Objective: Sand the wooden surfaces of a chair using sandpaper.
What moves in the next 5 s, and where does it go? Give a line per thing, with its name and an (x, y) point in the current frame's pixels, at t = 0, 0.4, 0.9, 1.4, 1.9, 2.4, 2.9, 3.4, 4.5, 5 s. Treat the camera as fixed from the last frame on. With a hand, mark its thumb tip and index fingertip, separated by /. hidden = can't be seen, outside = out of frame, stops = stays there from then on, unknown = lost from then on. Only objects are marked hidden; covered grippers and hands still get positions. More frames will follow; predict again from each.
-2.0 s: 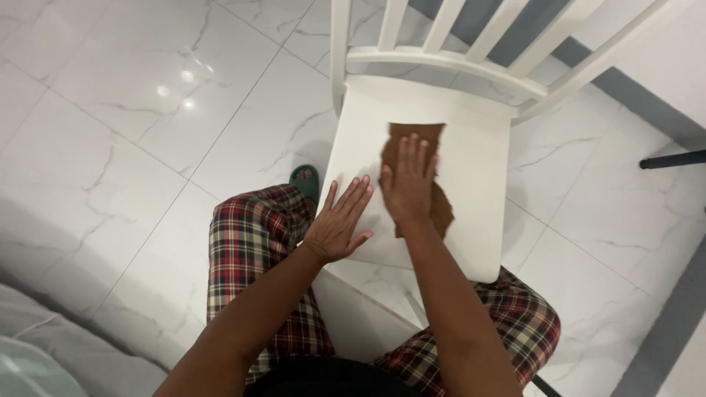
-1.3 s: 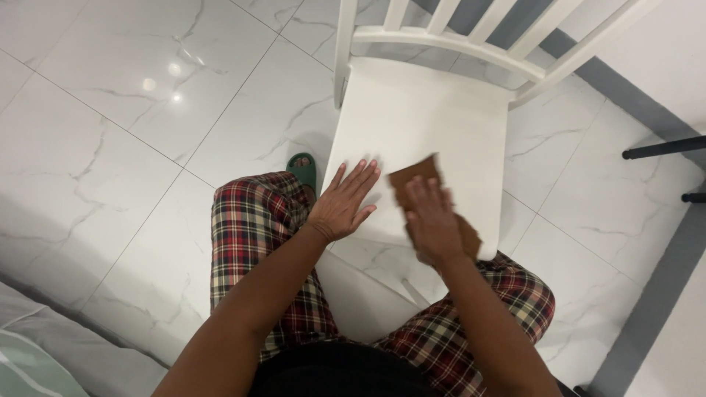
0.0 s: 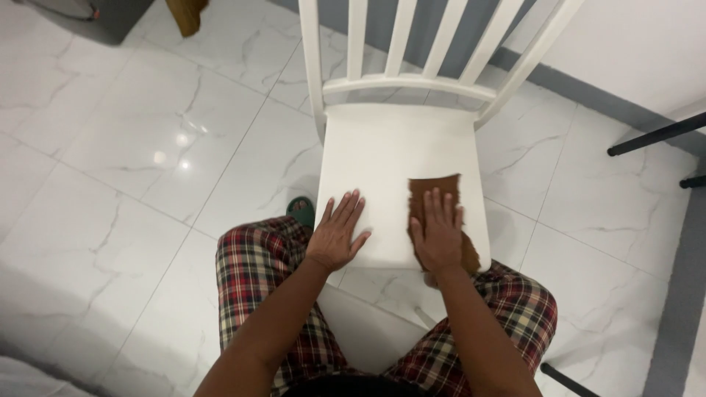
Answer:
brown sandpaper sheet: (440, 225) (445, 202) (363, 168) (362, 224) (363, 212) (361, 180) (354, 192) (359, 213) (358, 168) (373, 199)
left hand: (372, 235)/(364, 200) (369, 232)/(362, 198) (355, 238)/(345, 201) (360, 237)/(356, 200) (373, 218)/(374, 189) (370, 185)/(368, 154) (363, 198)/(358, 165) (369, 219)/(358, 188) (362, 180)/(354, 152) (370, 215)/(374, 187)
right hand: (413, 219)/(426, 192) (421, 183)/(446, 167) (331, 155)/(351, 130) (331, 251)/(322, 216) (372, 220)/(373, 195) (372, 185)/(369, 159) (364, 196)/(363, 170) (370, 218)/(369, 192) (364, 184)/(361, 158) (380, 217)/(377, 190)

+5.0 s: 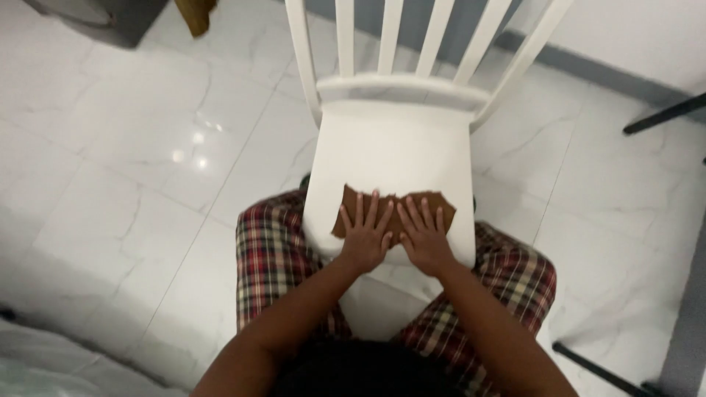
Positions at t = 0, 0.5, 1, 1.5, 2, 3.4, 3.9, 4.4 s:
brown sandpaper sheet: (393, 216) (391, 197) (384, 200) (372, 232) (371, 202) (432, 226) (375, 227) (360, 181)
left hand: (390, 233)/(393, 203) (391, 217)/(391, 186) (386, 220)/(386, 187) (374, 255)/(370, 219) (375, 225)/(368, 190) (432, 253)/(438, 218) (378, 255)/(374, 215) (365, 202)/(354, 169)
right hand: (401, 234)/(396, 206) (391, 209)/(390, 183) (387, 208)/(387, 182) (375, 246)/(372, 218) (371, 215)/(368, 189) (427, 249)/(437, 222) (371, 248)/(376, 216) (350, 192)/(353, 168)

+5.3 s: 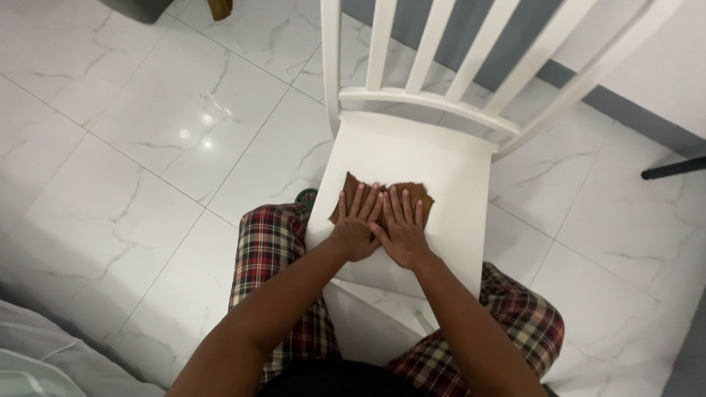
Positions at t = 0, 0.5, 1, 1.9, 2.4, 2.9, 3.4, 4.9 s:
brown sandpaper sheet: (381, 206) (428, 254) (437, 203) (415, 211) (386, 265) (360, 267) (441, 274) (437, 271)
left hand: (386, 234)/(383, 196) (428, 291)/(429, 242) (438, 233)/(442, 188) (415, 241)/(417, 201) (388, 295)/(383, 253) (357, 276)/(348, 245) (445, 294)/(449, 257) (440, 281)/(439, 245)
right hand: (369, 224)/(383, 195) (415, 274)/(428, 245) (424, 218)/(443, 192) (397, 224)/(419, 198) (383, 289)/(387, 256) (358, 289)/(350, 259) (437, 303)/(444, 272) (446, 276)/(460, 248)

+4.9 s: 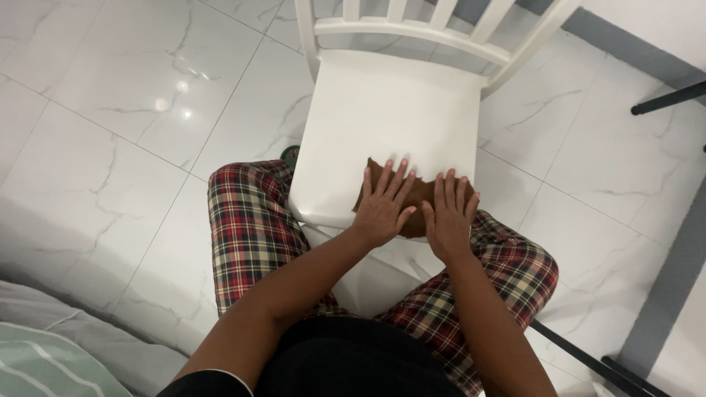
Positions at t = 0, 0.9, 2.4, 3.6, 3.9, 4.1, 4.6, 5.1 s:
brown sandpaper sheet: (414, 198) (352, 158) (349, 140) (363, 143) (364, 143) (363, 168) (403, 197) (411, 161)
left hand: (416, 208)/(415, 172) (340, 148)/(337, 113) (342, 139)/(338, 109) (369, 141)/(369, 111) (369, 145)/(372, 114) (369, 171)/(373, 140) (411, 203)/(417, 172) (422, 165)/(431, 136)
right hand: (423, 204)/(437, 175) (348, 156)/(348, 126) (346, 152)/(342, 120) (373, 154)/(368, 121) (373, 160)/(370, 127) (372, 186)/(370, 154) (406, 212)/(415, 183) (418, 179)/(425, 148)

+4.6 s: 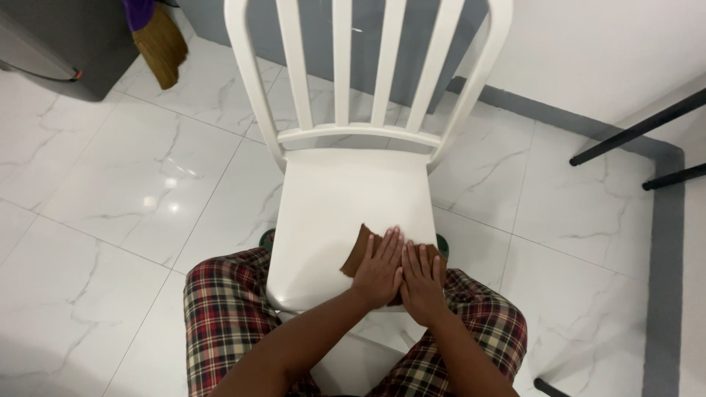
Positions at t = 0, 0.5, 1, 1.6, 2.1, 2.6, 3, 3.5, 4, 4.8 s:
brown sandpaper sheet: (395, 262) (397, 228) (393, 183) (342, 176) (322, 240) (328, 278) (324, 244) (318, 226) (349, 261) (349, 228)
left hand: (403, 267)/(404, 238) (407, 230)/(411, 204) (402, 187)/(406, 164) (343, 177)/(342, 154) (318, 243)/(310, 215) (336, 278)/(320, 253) (337, 244)/(323, 217) (328, 226)/(314, 200) (355, 275)/(355, 244) (356, 247)/(353, 214)
right hand: (400, 277)/(404, 248) (406, 244)/(408, 215) (400, 197)/(405, 170) (344, 181)/(344, 159) (320, 248)/(310, 221) (334, 285)/(322, 259) (332, 259)/(325, 229) (323, 236)/(317, 208) (361, 268)/(363, 238) (341, 230)/(354, 203)

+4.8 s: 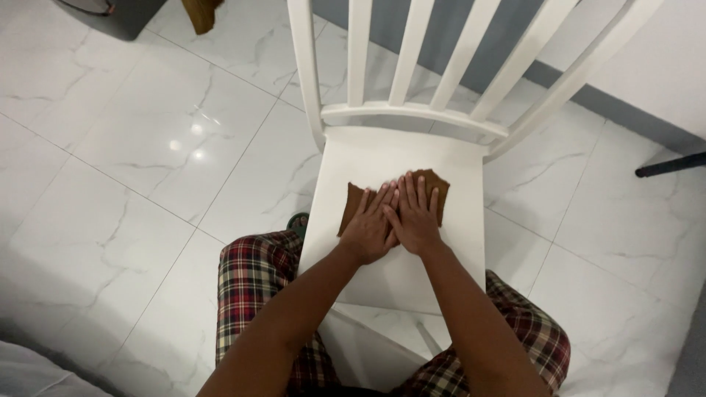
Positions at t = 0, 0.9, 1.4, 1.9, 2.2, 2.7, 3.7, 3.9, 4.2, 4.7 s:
brown sandpaper sheet: (393, 206) (394, 265) (401, 220) (436, 214) (446, 220) (428, 162) (386, 218) (390, 218) (395, 201) (397, 168)
left hand: (399, 228)/(400, 192) (389, 287)/(393, 251) (397, 235)/(402, 203) (431, 226)/(440, 194) (442, 237)/(456, 205) (423, 178)/(433, 146) (387, 236)/(388, 202) (390, 237)/(392, 202) (395, 219)/(397, 187) (396, 185)/(400, 154)
right hand: (383, 207)/(401, 179) (387, 286)/(395, 250) (388, 231)/(402, 203) (427, 218)/(442, 195) (432, 233)/(455, 206) (413, 168)/(435, 144) (374, 229)/(387, 201) (378, 227)/(392, 201) (382, 209)/(398, 185) (384, 174)/(400, 153)

